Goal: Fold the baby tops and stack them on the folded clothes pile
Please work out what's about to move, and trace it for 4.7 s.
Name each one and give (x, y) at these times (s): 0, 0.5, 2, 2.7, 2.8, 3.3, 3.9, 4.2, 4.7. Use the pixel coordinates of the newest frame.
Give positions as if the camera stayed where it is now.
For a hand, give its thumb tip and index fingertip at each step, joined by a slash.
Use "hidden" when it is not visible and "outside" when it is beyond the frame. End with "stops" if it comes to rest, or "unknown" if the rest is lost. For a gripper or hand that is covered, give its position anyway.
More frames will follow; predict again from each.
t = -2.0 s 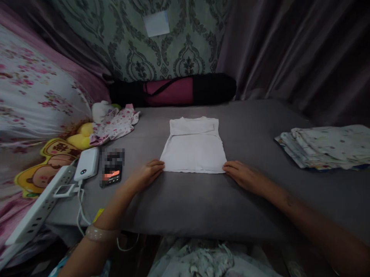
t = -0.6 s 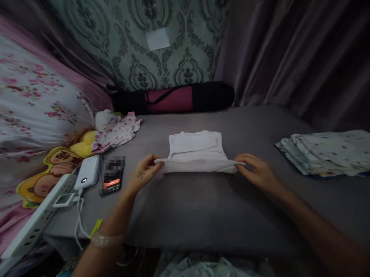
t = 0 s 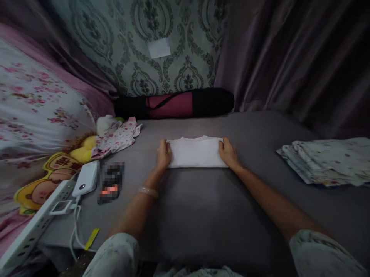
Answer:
left hand: (168, 144)/(170, 142) (171, 142)/(171, 142) (181, 150)/(176, 143) (181, 147)/(175, 142) (182, 147)/(175, 141) (192, 150)/(188, 143) (170, 156)/(171, 150) (169, 156)/(168, 152) (158, 154)/(158, 150)
right hand: (220, 142)/(220, 141) (219, 140)/(221, 142) (210, 148)/(215, 141) (207, 148)/(210, 140) (206, 147)/(210, 140) (199, 149)/(199, 142) (186, 150)/(187, 142) (176, 151)/(178, 143) (162, 150)/(166, 142)

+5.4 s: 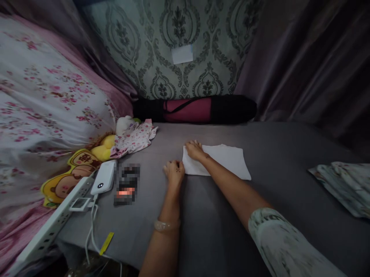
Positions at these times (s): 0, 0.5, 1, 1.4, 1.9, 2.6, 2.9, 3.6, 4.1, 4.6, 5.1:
left hand: (180, 162)/(180, 164) (184, 163)/(182, 166) (187, 166)/(182, 170) (184, 173)/(182, 171) (177, 168)/(179, 168) (206, 159)/(204, 152) (209, 155)/(205, 149) (211, 152)/(204, 146) (202, 152)/(195, 147) (199, 160)/(194, 152) (214, 164)/(210, 155)
right hand: (187, 147)/(185, 146) (186, 146)/(185, 145) (187, 146)/(185, 144) (188, 156)/(190, 149) (188, 156)/(190, 149) (209, 159)/(209, 151) (215, 155)/(218, 147) (217, 153)/(220, 147) (223, 153)/(227, 146) (227, 160)/(229, 151) (216, 164)/(217, 156)

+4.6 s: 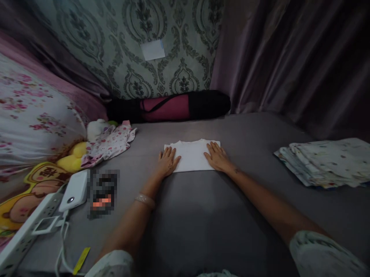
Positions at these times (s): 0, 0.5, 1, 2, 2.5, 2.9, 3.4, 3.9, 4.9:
plain white baby top: (193, 156) (193, 156) (194, 157) (198, 150) (196, 166) stops
left hand: (179, 157)/(175, 150) (193, 159)/(189, 151) (178, 148)/(177, 145) (171, 154)/(173, 152) (175, 173)/(181, 168) (194, 160)/(191, 154) (191, 159)/(190, 152) (189, 158)/(187, 151) (183, 160)/(176, 154)
right hand: (205, 153)/(208, 145) (196, 159)/(196, 151) (207, 143)/(205, 141) (226, 148)/(217, 147) (218, 170)/(209, 166) (196, 163)/(193, 154) (195, 161)/(192, 152) (195, 160)/(192, 151) (207, 155)/(209, 148)

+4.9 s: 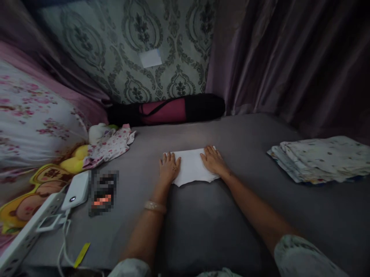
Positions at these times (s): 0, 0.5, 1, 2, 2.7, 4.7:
plain white baby top: (191, 165) (191, 165) (191, 165) (191, 165) hidden (329, 146)
left hand: (179, 160)/(173, 155) (171, 165)/(169, 158) (158, 165)/(158, 159) (158, 166)/(160, 161) unknown
right hand: (202, 155)/(205, 149) (199, 161)/(201, 152) (186, 165)/(187, 156) (162, 169)/(164, 159) (224, 157)/(223, 160) outside

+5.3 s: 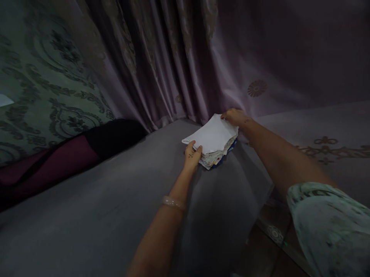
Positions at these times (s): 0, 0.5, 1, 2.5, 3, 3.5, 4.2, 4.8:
plain white baby top: (212, 135) (209, 139) (179, 156) stops
pink-collared heart print baby top: outside outside outside outside outside outside (60, 216) (110, 171)
left hand: (200, 147)/(195, 141) (204, 153)/(198, 146) (157, 176)/(154, 167) outside unknown
right hand: (226, 118)/(225, 120) (228, 126)/(222, 125) (206, 122)/(200, 119) (109, 221)/(104, 216) (108, 221)/(103, 217) (108, 222)/(101, 219) (59, 214)/(68, 185) outside

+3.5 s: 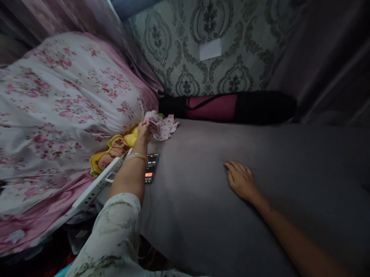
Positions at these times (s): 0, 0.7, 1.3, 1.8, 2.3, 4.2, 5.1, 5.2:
pink-collared heart print baby top: (162, 127) (226, 145) (293, 145) (303, 142) (311, 148) (253, 118) (263, 184) (249, 192)
left hand: (152, 120)/(151, 120) (255, 126)/(252, 124) (251, 142)/(248, 136) (273, 174)/(257, 166) (285, 157)/(269, 161) (214, 82)/(214, 84) (212, 98)/(208, 99) (211, 120)/(209, 122)
right hand: (229, 171)/(223, 164) (253, 149)/(261, 132) outside (359, 71)/(364, 63) (342, 80)/(342, 77) (333, 63)/(323, 70) outside (332, 120)/(329, 128)

